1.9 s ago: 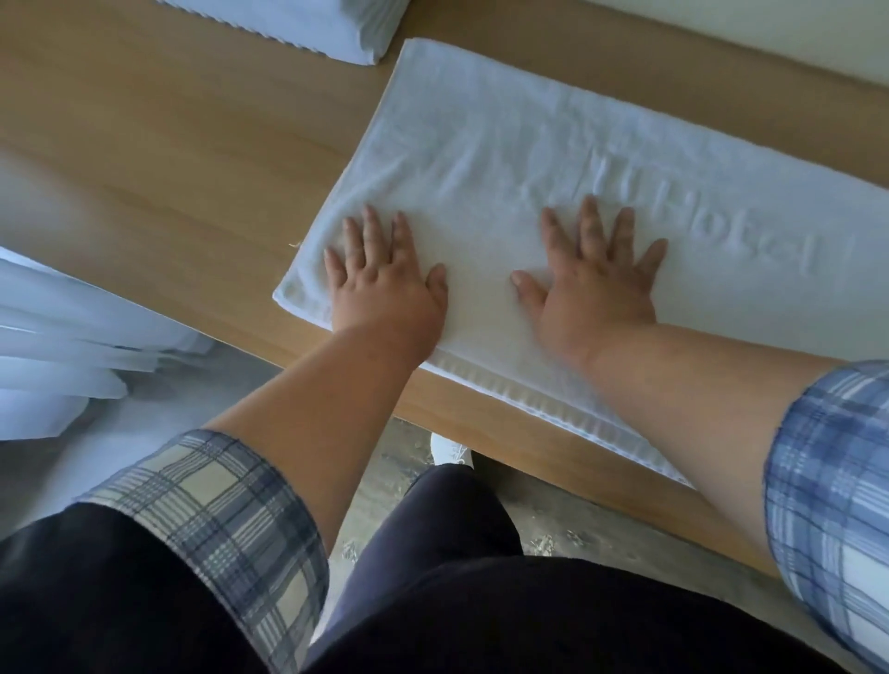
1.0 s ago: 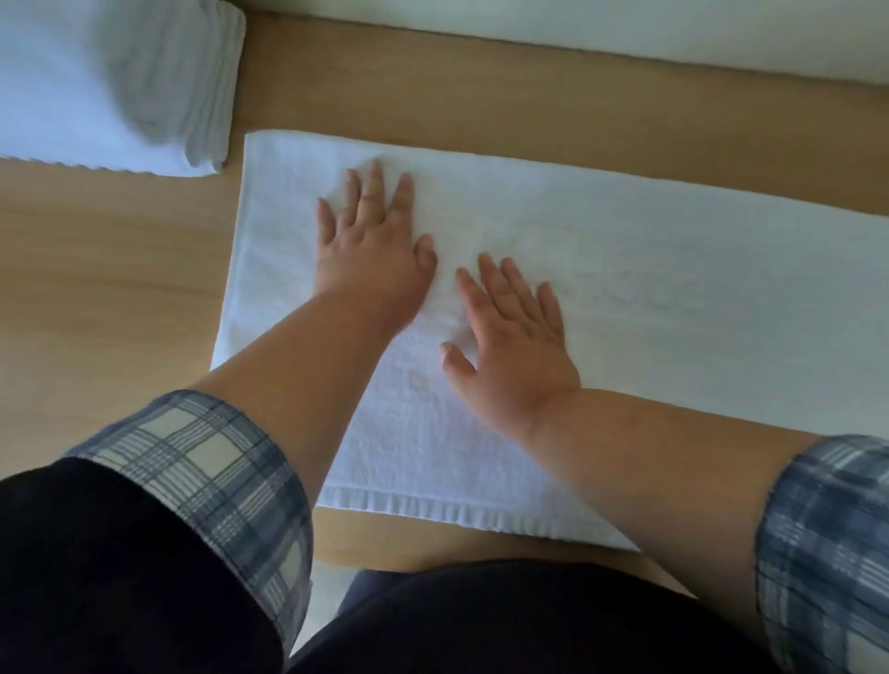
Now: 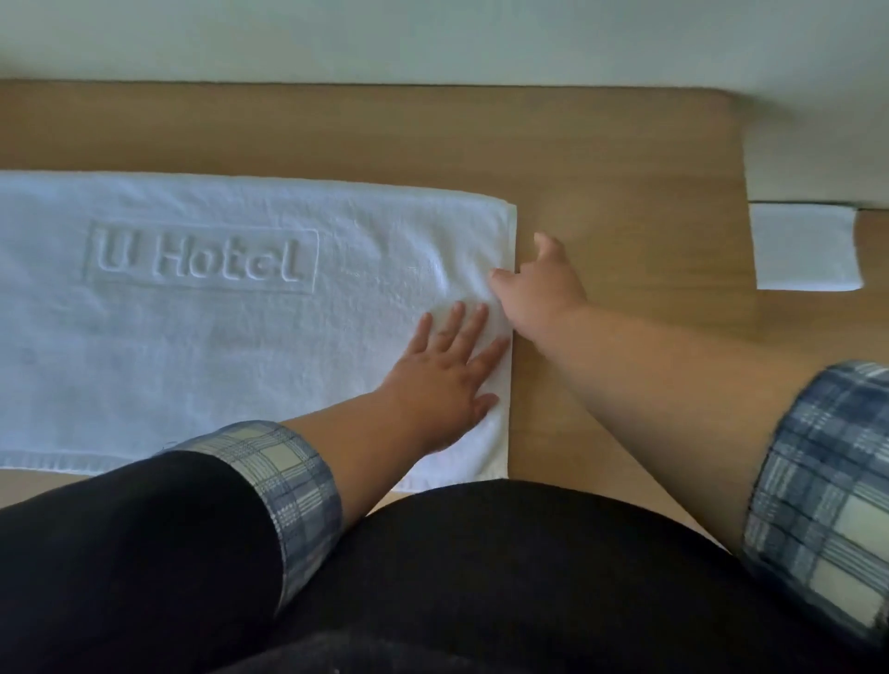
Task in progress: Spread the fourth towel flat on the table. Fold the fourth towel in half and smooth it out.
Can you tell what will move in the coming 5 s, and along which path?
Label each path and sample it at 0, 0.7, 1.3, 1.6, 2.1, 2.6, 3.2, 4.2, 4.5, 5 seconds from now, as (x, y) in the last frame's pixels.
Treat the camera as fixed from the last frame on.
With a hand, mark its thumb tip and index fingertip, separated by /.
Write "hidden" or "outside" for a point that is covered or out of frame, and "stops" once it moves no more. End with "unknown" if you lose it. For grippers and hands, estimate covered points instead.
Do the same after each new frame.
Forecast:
white towel embossed with U Hotel: (195, 320) (193, 325) (189, 341) (228, 338) (164, 348) outside (66, 360) (168, 362) (185, 377) (174, 392)
left hand: (497, 390)/(502, 326) (510, 395)/(426, 313) (393, 428)/(394, 381) (449, 426)/(459, 391) (241, 453)/(270, 436) outside outside (73, 391)/(77, 320) (67, 367)/(21, 316) (38, 453)/(36, 426)
right hand: (496, 270)/(539, 238) (443, 277)/(450, 294) (437, 231)/(436, 223) (520, 194)/(512, 158) (317, 138)/(312, 136) outside outside (183, 439)/(229, 389) (126, 326)/(156, 301) (69, 260)/(78, 253)

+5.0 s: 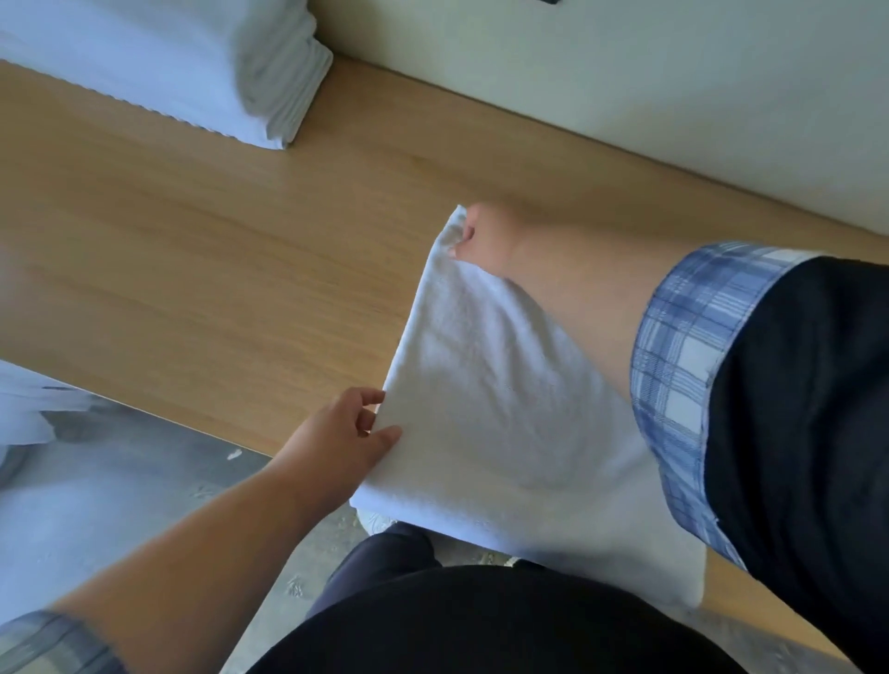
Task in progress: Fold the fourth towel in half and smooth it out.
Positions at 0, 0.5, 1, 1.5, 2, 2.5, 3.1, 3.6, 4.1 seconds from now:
white towel embossed with U Hotel: (528, 406) (531, 408) (524, 411) (543, 393) (543, 393) (551, 384) (599, 306) stops
left hand: (395, 424)/(385, 394) (412, 444)/(390, 400) (393, 440)/(383, 416) (505, 476)/(510, 400) (506, 495)/(518, 423) (497, 531)/(547, 459) (531, 421)/(561, 355) (582, 387)/(601, 336) (576, 209)/(563, 162)
right hand: (455, 252)/(466, 249) (457, 218)/(469, 223) (452, 209)/(454, 197) (533, 456)/(513, 394) (535, 341)/(538, 289) (549, 495)/(542, 406) (615, 464)/(644, 377) (607, 396)/(617, 340) (609, 398)/(630, 336)

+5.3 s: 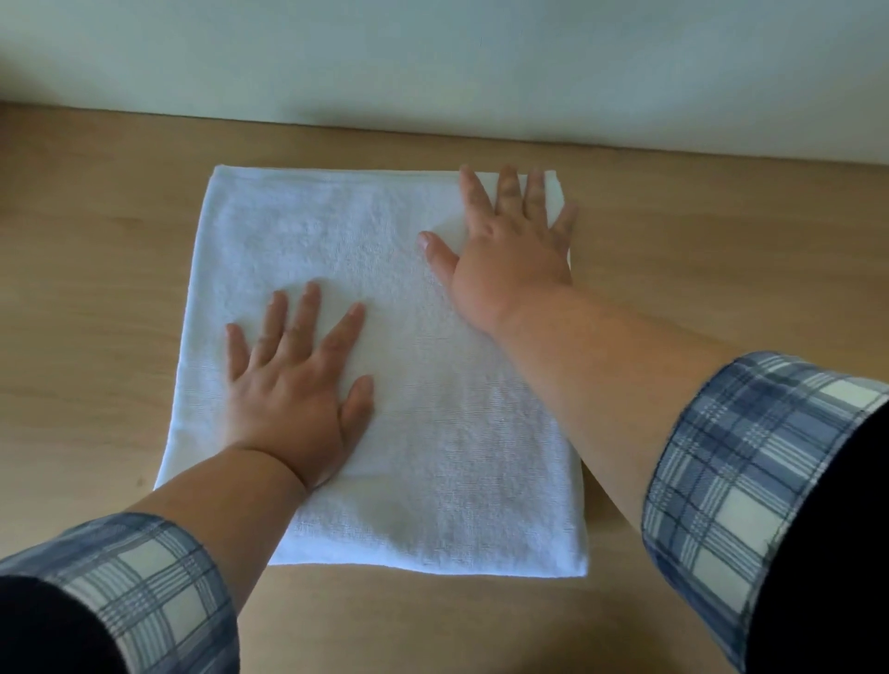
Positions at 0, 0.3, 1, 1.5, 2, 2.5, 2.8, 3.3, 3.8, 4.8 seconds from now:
white towel embossed with U Hotel: (382, 361) (382, 361) (382, 361) (382, 361) (378, 370) (340, 500) (304, 587) (358, 441) (395, 381) (403, 381)
left hand: (365, 374)/(352, 302) (369, 374)/(355, 302) (372, 369)/(362, 298) (297, 544)/(293, 452) (185, 535)/(248, 443) (92, 612)/(145, 516) (30, 664)/(60, 571) (53, 370)/(46, 290) (201, 329)/(182, 304) (410, 410)/(408, 305)
right hand: (429, 233)/(472, 168) (430, 233)/(476, 169) (451, 511)/(499, 421) (462, 585)/(501, 446) (581, 556)/(554, 481) outside/(567, 655) outside (620, 445)/(607, 414) (591, 341)/(590, 352) (416, 364)/(450, 295)

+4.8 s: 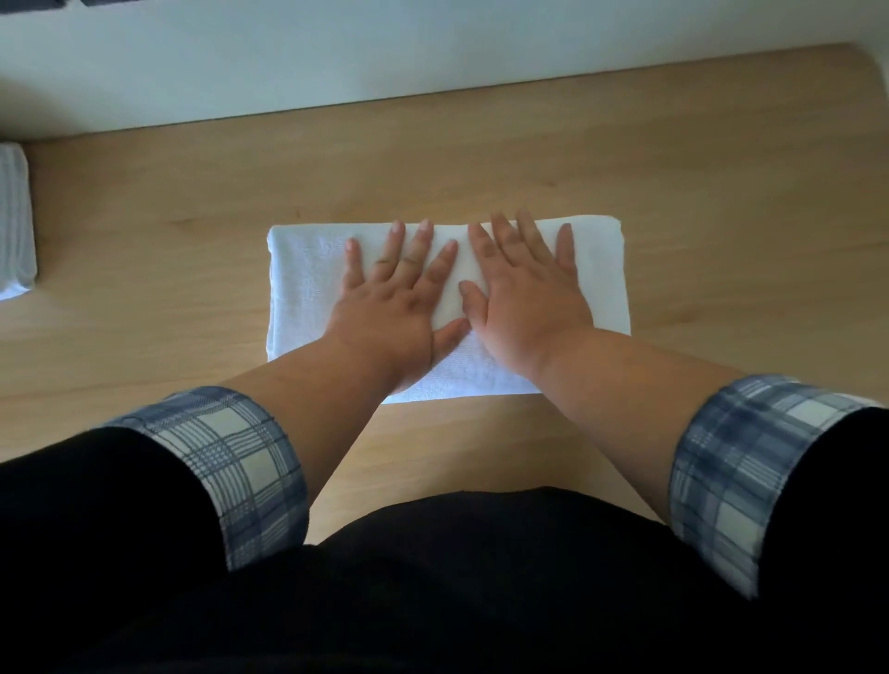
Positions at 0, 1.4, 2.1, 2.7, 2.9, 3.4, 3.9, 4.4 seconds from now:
white towel embossed with U Hotel: (449, 306) (449, 306) (446, 308) (409, 335) (311, 381) outside outside outside
left hand: (471, 311)/(447, 235) (342, 344)/(295, 274) (299, 290)/(275, 319) (234, 355)/(251, 374) (16, 400)/(126, 428) outside outside outside
right hand: (465, 279)/(475, 223) (526, 327)/(556, 271) (595, 281)/(619, 256) (566, 264)/(534, 292) (482, 284)/(460, 307) outside/(29, 516) outside outside

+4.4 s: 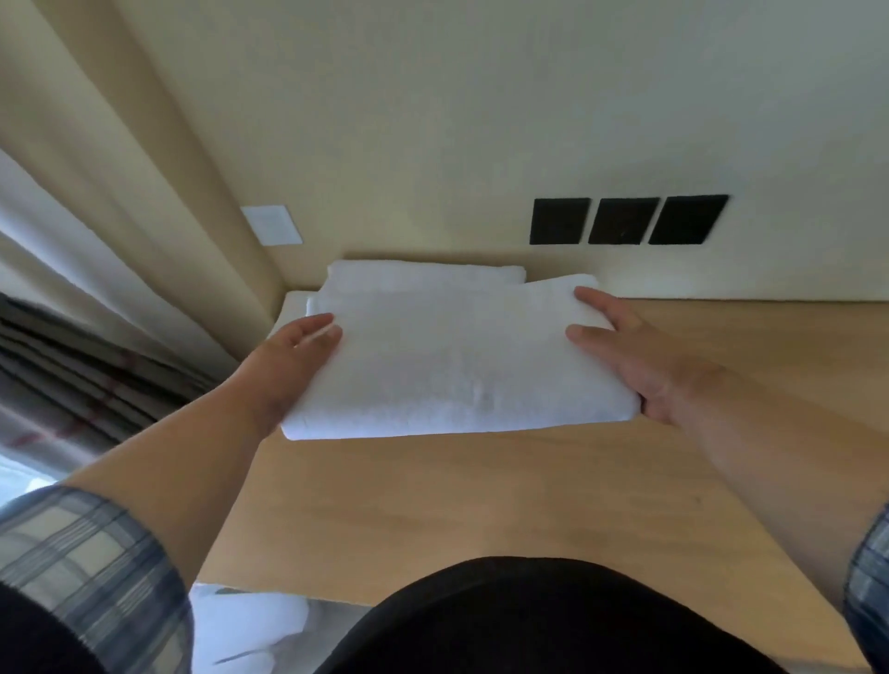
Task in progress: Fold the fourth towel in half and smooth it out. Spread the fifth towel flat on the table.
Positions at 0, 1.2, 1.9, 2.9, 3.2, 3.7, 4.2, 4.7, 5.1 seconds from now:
white towel embossed with U Hotel: (458, 359) (436, 271) (433, 281) stops
left hand: (337, 321)/(337, 314) (343, 240)/(337, 225) (374, 261)/(380, 239) (354, 316)/(382, 256) (394, 329)/(388, 258) (477, 348)/(494, 302) outside unknown
right hand: (563, 326)/(571, 290) (499, 243)/(510, 222) (415, 292)/(447, 250) (468, 332)/(502, 267) (448, 318)/(493, 262) (605, 364)/(691, 336) unknown

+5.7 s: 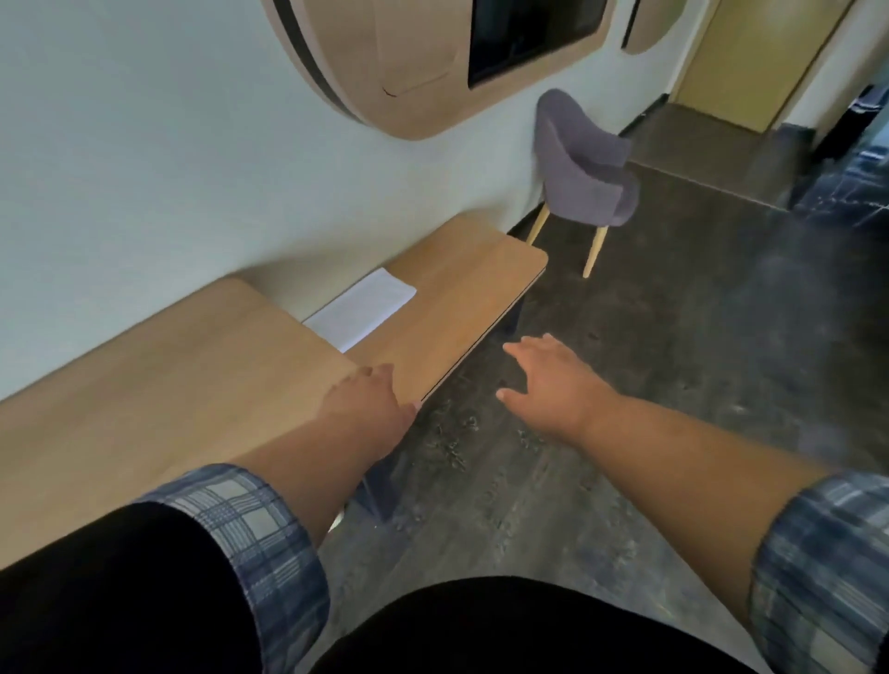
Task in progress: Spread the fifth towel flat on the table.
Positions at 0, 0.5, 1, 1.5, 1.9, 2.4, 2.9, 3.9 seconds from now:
small plain white towel: (360, 310) (360, 310) (360, 310) (360, 310) (358, 293) (351, 216) (326, 180) outside
left hand: (417, 398)/(386, 359) (387, 314)/(359, 299) (388, 313)/(367, 320) (343, 328)/(351, 334) (340, 329)/(337, 328) (348, 243)/(350, 235) (306, 197)/(288, 196) outside
right hand: (497, 387)/(509, 337) (423, 301)/(415, 272) (399, 292)/(400, 288) (387, 299)/(393, 307) (385, 293)/(388, 291) (344, 243)/(341, 253) (289, 181)/(283, 201) outside

